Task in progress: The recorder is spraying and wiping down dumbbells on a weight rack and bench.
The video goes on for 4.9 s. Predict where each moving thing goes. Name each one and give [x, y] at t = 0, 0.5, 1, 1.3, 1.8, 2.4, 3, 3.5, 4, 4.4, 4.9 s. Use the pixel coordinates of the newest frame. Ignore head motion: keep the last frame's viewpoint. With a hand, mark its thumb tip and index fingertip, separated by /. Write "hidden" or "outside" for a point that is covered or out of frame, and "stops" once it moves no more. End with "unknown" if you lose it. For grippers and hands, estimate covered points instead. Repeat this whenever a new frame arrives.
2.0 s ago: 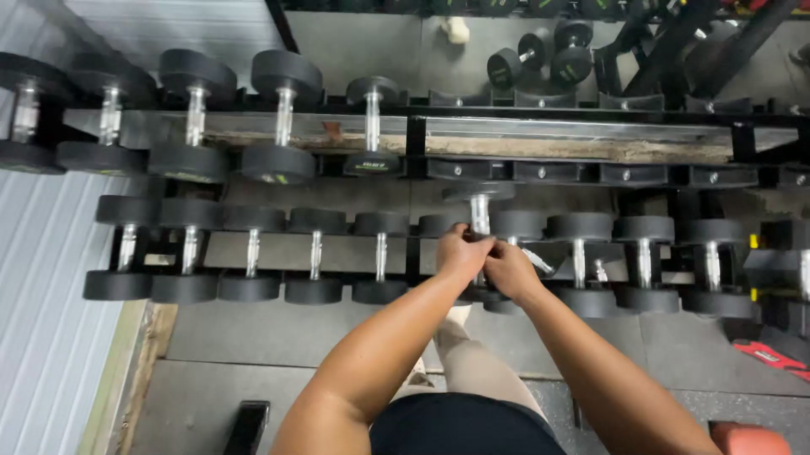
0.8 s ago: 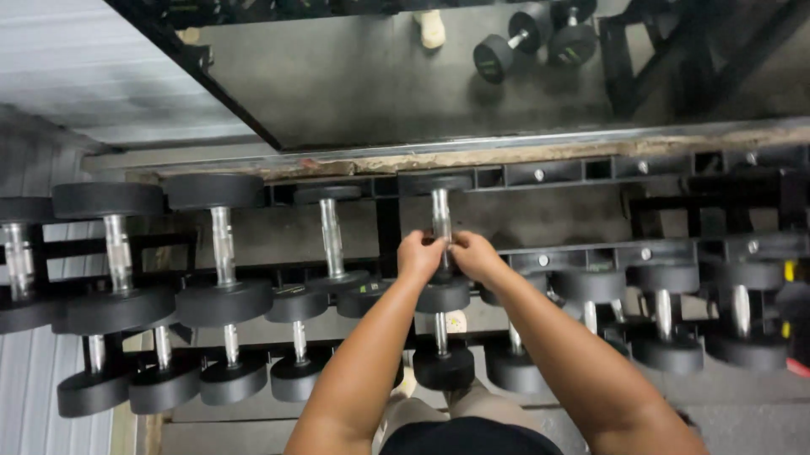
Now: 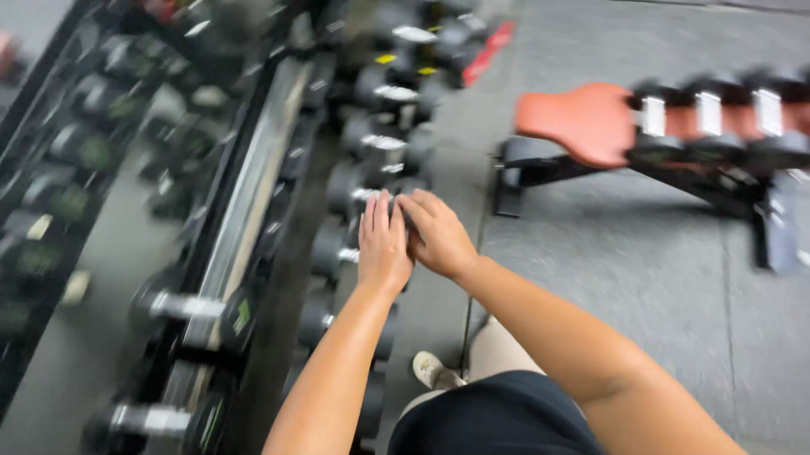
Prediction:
black 7.5 kg dumbbell: hidden outside outside outside outside outside [800, 145] outside outside outside outside
left hand: [402, 236]/[397, 200] [605, 243]/[626, 221] [719, 280]/[744, 262] [751, 259]/[778, 245] [720, 201]/[708, 199] [731, 179]/[708, 191] [695, 183]/[685, 186] [709, 180]/[699, 181] outside outside outside
right hand: [413, 229]/[402, 199] [628, 262]/[638, 226] [744, 293]/[765, 265] [769, 277]/[793, 248] [755, 214]/[759, 203] [769, 166]/[787, 160] [780, 173]/[788, 155] outside outside outside outside

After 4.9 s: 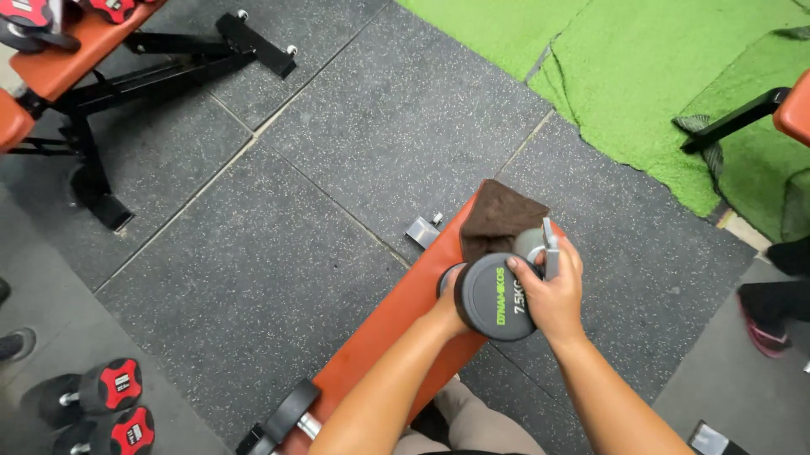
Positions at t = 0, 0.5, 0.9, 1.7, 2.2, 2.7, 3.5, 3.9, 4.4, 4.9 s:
black 7.5 kg dumbbell: [489, 296] [504, 377] [504, 401] [583, 386] [590, 370] [512, 392] [486, 392] [486, 422] [450, 435] [500, 389]
grey spray bottle: [537, 246] [539, 285] [594, 344] [655, 311] [637, 362] [570, 392] [533, 417] outside outside outside
left hand: [497, 280]/[512, 274] [520, 371]/[465, 293] [519, 385]/[476, 301] [582, 344]/[542, 263] [571, 337]/[522, 259] [518, 364]/[458, 288] [513, 368]/[447, 286] [542, 392]/[470, 296] [535, 402]/[453, 308] [525, 370]/[461, 287]
right hand: [512, 263]/[540, 261] [507, 288]/[536, 284] [605, 318]/[602, 312] [649, 286]/[661, 248] [622, 336]/[609, 298] [539, 365]/[528, 343] [521, 417]/[515, 385] outside outside [552, 325]/[557, 319]

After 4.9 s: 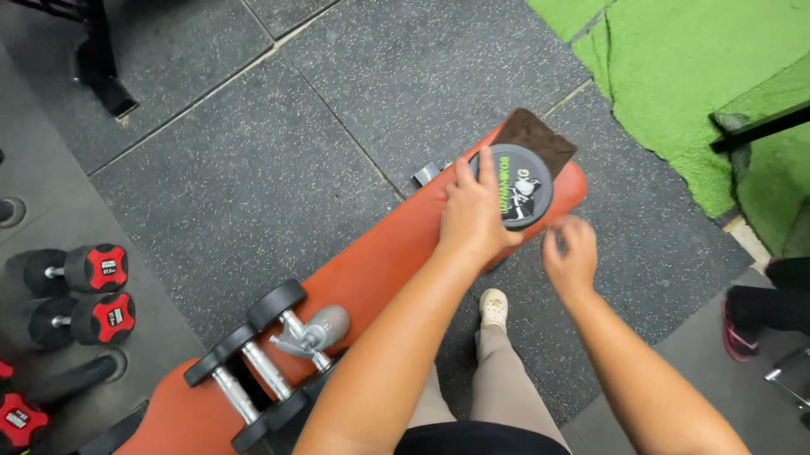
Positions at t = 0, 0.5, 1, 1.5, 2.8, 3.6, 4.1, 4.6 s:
black 7.5 kg dumbbell: [506, 191] [509, 192] [497, 203] [463, 219] [474, 216] [481, 212] [467, 220] [470, 202]
brown cloth: [537, 136] [532, 146] [534, 202] [471, 193] [474, 185] [459, 160] [473, 170] [522, 213]
left hand: [519, 240]/[479, 145] [521, 239]/[480, 147] [506, 254]/[472, 166] [485, 250]/[432, 172] [504, 241]/[440, 176] [510, 247]/[423, 182] [497, 241]/[419, 172] [484, 245]/[420, 167]
right hand: [548, 232]/[553, 227] [518, 189]/[512, 159] [537, 209]/[529, 188] [472, 226]/[469, 190] [478, 222]/[462, 179] [484, 166]/[475, 140] [476, 199]/[465, 168] [529, 202]/[521, 190]

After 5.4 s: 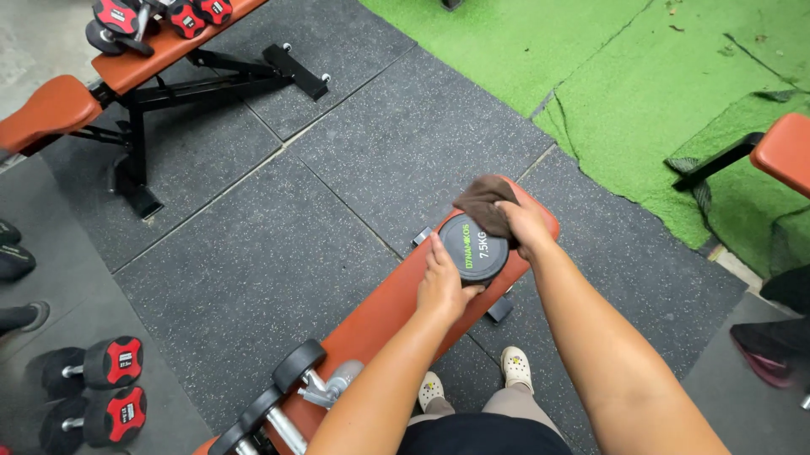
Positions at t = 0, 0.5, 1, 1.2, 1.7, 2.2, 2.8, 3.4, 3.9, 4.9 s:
black 7.5 kg dumbbell: [472, 250] [468, 244] [471, 248] [486, 243] [488, 264] [469, 259] [471, 252] [457, 254] [463, 279] [533, 224]
brown cloth: [486, 203] [493, 214] [485, 212] [513, 222] [531, 252] [454, 236] [495, 213] [494, 265] [458, 248] [575, 179]
left hand: [481, 291]/[428, 233] [483, 266]/[440, 221] [478, 286]/[428, 225] [476, 279]/[450, 205] [500, 291]/[449, 217] [497, 271]/[429, 234] [428, 225]/[458, 224] [395, 237]/[414, 239] [422, 252]/[423, 251] [567, 170]/[520, 190]
right hand: [495, 204]/[492, 195] [477, 244]/[493, 206] [488, 203]/[478, 206] [521, 210]/[504, 206] [540, 238]/[524, 231] [466, 235]/[471, 211] [492, 218]/[492, 195] [528, 296]/[505, 274] [464, 244]/[445, 230] [573, 192]/[563, 174]

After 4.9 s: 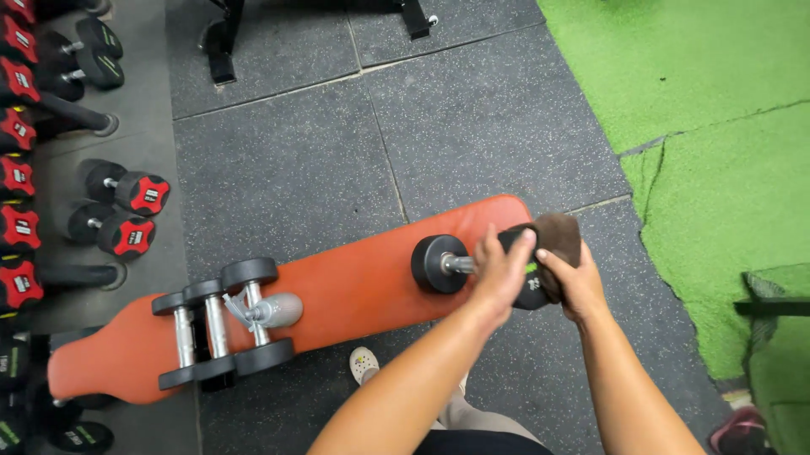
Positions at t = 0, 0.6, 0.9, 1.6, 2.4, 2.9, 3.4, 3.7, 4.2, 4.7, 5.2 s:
black 7.5 kg dumbbell: [478, 265] [474, 252] [479, 256] [444, 252] [455, 230] [450, 239] [454, 234] [446, 244] [448, 238] stops
brown cloth: [556, 245] [550, 219] [553, 227] [460, 198] [426, 238] [436, 286] [437, 239] [467, 261] [451, 225] [469, 271] [437, 241]
left hand: [530, 234]/[490, 225] [462, 289]/[477, 236] [478, 268]/[478, 255] [451, 260]/[449, 243] [419, 289]/[393, 222] stops
right hand: [540, 257]/[551, 232] [541, 229]/[556, 217] [547, 232]/[556, 225] [470, 218]/[475, 183] [416, 241]/[421, 237] [447, 308]/[439, 270] [432, 272]/[423, 231] [470, 291]/[486, 260] [432, 266]/[432, 230] [476, 302]/[477, 273] [430, 276]/[415, 243]

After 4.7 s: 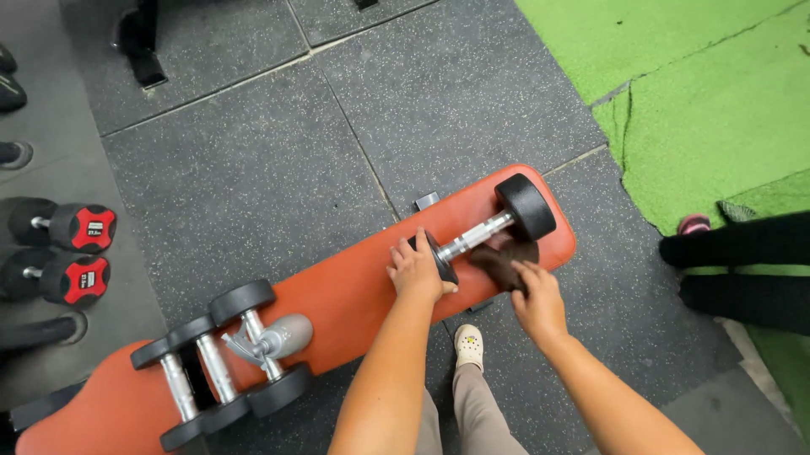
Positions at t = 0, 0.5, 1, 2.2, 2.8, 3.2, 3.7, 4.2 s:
brown cloth: [505, 262] [469, 237] [465, 271] [531, 197] [554, 207] [527, 196] [525, 206] [532, 212]
left hand: [456, 293]/[417, 227] [455, 290]/[418, 230] [453, 298]/[419, 237] [505, 231]/[495, 218] [517, 236]/[501, 226] [517, 236]/[502, 225] [508, 234]/[497, 217] [512, 234]/[498, 219]
right hand: [518, 292]/[515, 263] [466, 274]/[447, 243] [485, 296]/[471, 267] [532, 235]/[520, 225] [568, 252]/[563, 215] [519, 182]/[516, 174] [529, 216]/[523, 204] [546, 249]/[532, 221]

